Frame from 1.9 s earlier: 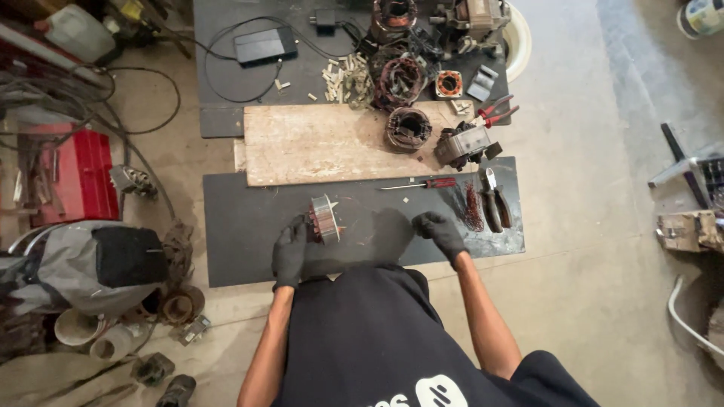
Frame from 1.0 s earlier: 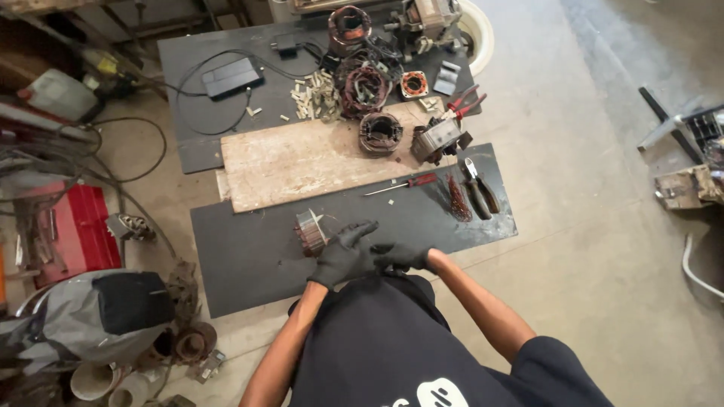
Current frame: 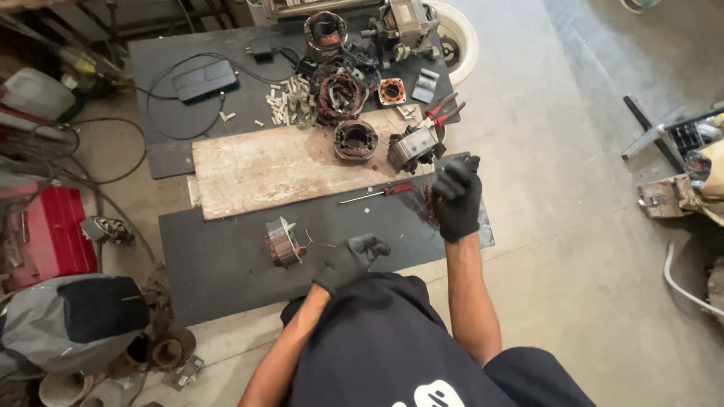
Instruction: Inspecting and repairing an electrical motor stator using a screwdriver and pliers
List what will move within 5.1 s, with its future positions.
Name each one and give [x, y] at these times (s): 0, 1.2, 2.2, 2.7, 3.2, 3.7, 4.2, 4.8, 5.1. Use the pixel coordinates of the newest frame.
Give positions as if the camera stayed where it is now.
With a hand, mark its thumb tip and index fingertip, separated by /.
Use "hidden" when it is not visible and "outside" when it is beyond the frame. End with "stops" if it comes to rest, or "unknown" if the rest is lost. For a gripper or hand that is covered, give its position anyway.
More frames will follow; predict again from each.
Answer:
left hand: [381, 245]/[383, 249] [328, 215]/[330, 223] [331, 230]/[338, 229] [333, 213]/[331, 210] [310, 234]/[307, 226] [276, 242]/[266, 231] [296, 237]/[281, 230] [283, 238]/[278, 234] [265, 249]/[268, 243]
right hand: [458, 165]/[465, 169] [347, 250]/[343, 235] [339, 225]/[340, 219] [334, 212]/[331, 217] [341, 187]/[334, 193] [319, 245]/[320, 240] [311, 252]/[316, 245] [329, 248]/[321, 239] [330, 249]/[319, 238]

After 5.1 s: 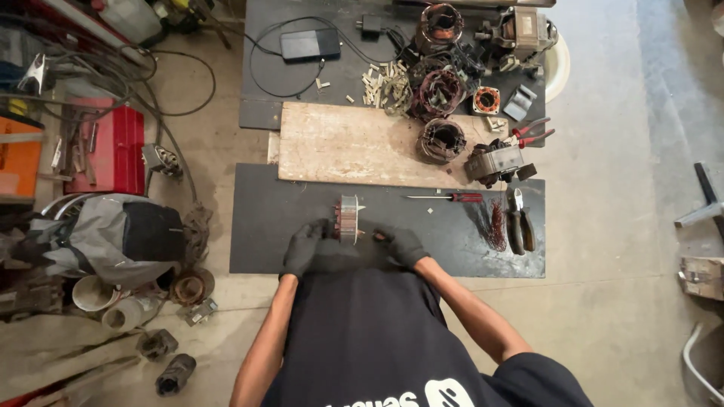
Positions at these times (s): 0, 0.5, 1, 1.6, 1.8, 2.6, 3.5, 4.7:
length of copper wire: [378, 236] [375, 232] [370, 209] [379, 209] [372, 210] hidden [424, 231] hidden
left hand: [323, 224]/[325, 218] [343, 233]/[328, 207] [358, 193]/[350, 205] [331, 226]/[328, 225] [347, 232]/[337, 225] [331, 221]/[328, 216] [416, 232]/[409, 235] [388, 219]/[390, 215]
right hand: [380, 240]/[371, 226] [371, 230]/[377, 226] [364, 224]/[365, 224] [368, 215]/[366, 216] [359, 216]/[356, 215] [439, 192]/[436, 191] [436, 204]/[437, 197] [388, 220]/[388, 210]

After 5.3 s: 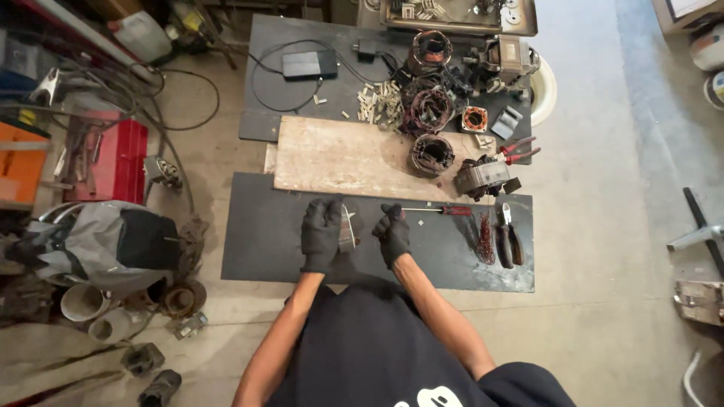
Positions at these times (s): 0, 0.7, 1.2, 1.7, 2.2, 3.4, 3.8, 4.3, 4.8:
length of copper wire: [385, 232] [390, 210] [403, 224] [374, 194] [384, 214] [466, 213] [483, 241] stops
left hand: [341, 198]/[333, 201] [315, 224]/[310, 234] [347, 229]/[335, 208] [352, 209]/[351, 208] [329, 244]/[325, 243] [327, 235]/[328, 231] [315, 235]/[313, 236] [320, 239]/[321, 245] [330, 242]/[330, 243]
right hand: [395, 206]/[383, 210] [381, 199]/[379, 210] [386, 217]/[381, 226] [359, 192]/[357, 192] [383, 203]/[383, 206] [468, 203]/[474, 196] [399, 217]/[406, 202] [367, 235]/[368, 233] [364, 230]/[363, 228]

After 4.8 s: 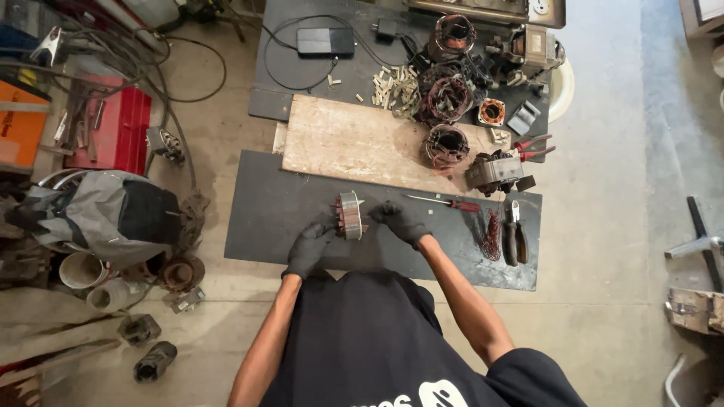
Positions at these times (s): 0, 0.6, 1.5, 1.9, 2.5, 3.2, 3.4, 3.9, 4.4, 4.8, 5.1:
left hand: [337, 227]/[336, 228] [364, 202]/[351, 186] [335, 209]/[330, 214] [350, 215]/[345, 206] [346, 213]/[347, 210] [334, 230]/[337, 235] [331, 233]/[329, 236] [334, 240]/[339, 237] [327, 219]/[328, 219] [329, 212]/[335, 216] [333, 227]/[335, 227]
right hand: [371, 218]/[371, 215] [372, 223]/[373, 226] [362, 212]/[362, 215] [361, 209]/[360, 199] [340, 237]/[343, 194] [339, 235]/[346, 195] [338, 237]/[345, 196] [340, 241]/[348, 196] [338, 236]/[349, 194] stops

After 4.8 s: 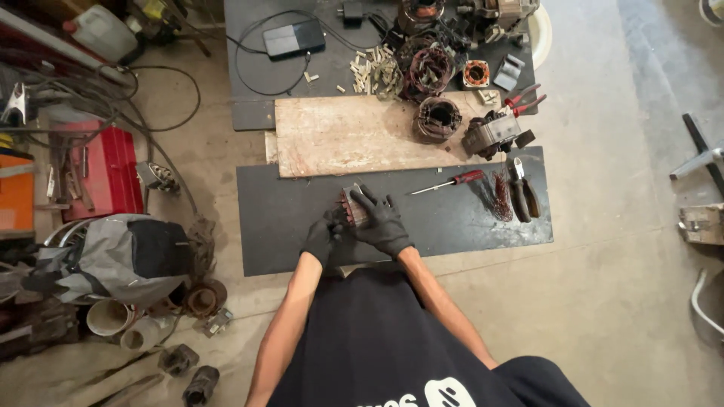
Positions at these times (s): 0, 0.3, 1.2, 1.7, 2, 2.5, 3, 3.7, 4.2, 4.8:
black-handled cutting pliers: [521, 189] [521, 189] [521, 189] [527, 181] [532, 191] [363, 255] [346, 251] [348, 248] [350, 246] [392, 251]
left hand: [333, 209]/[340, 212] [341, 223]/[343, 223] [331, 219]/[333, 219] [344, 217]/[346, 218] [341, 214]/[341, 213] [340, 217]/[340, 219] [336, 221]/[338, 227] [333, 219]/[332, 222] [331, 218]/[331, 221] [299, 230]/[298, 234]
right hand: [350, 231]/[351, 191] [352, 230]/[351, 191] [476, 193]/[480, 189] [515, 186]/[530, 186] [510, 203]/[516, 203] [353, 275]/[356, 266] [339, 275]/[345, 259] [345, 267]/[354, 268] [341, 262]/[354, 267] [392, 260]/[402, 248]

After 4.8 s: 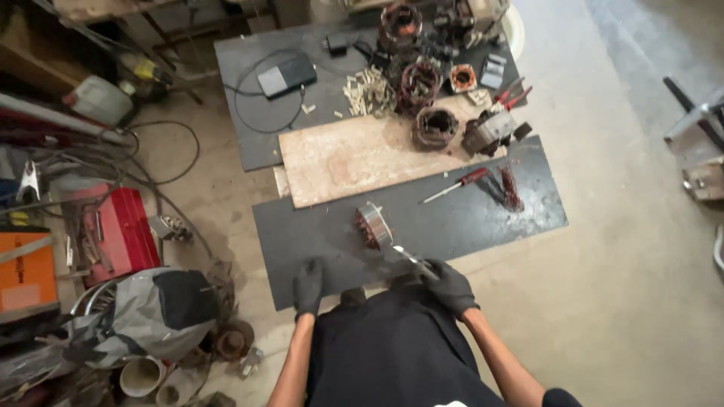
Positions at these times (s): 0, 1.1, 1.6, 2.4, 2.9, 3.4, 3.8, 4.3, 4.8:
black-handled cutting pliers: [417, 263] [460, 233] stops
small coil of copper wire: hidden [347, 136] [379, 135] [334, 166] [323, 198] [383, 190] [377, 204] [370, 219] [321, 225]
left hand: [322, 258]/[320, 262] [343, 128]/[348, 124] [386, 145]/[392, 131] [340, 164]/[334, 146] [320, 191]/[321, 174] [391, 211]/[386, 182] [389, 200]/[402, 206] [362, 198]/[375, 202] [312, 207]/[332, 210]
right hand: [418, 273]/[424, 258] [472, 201]/[474, 187] [407, 182]/[399, 170] [405, 185]/[396, 189] [386, 235]/[381, 233] [386, 213]/[386, 216] [386, 222]/[382, 214] [384, 214]/[386, 225] [392, 242]/[391, 257]

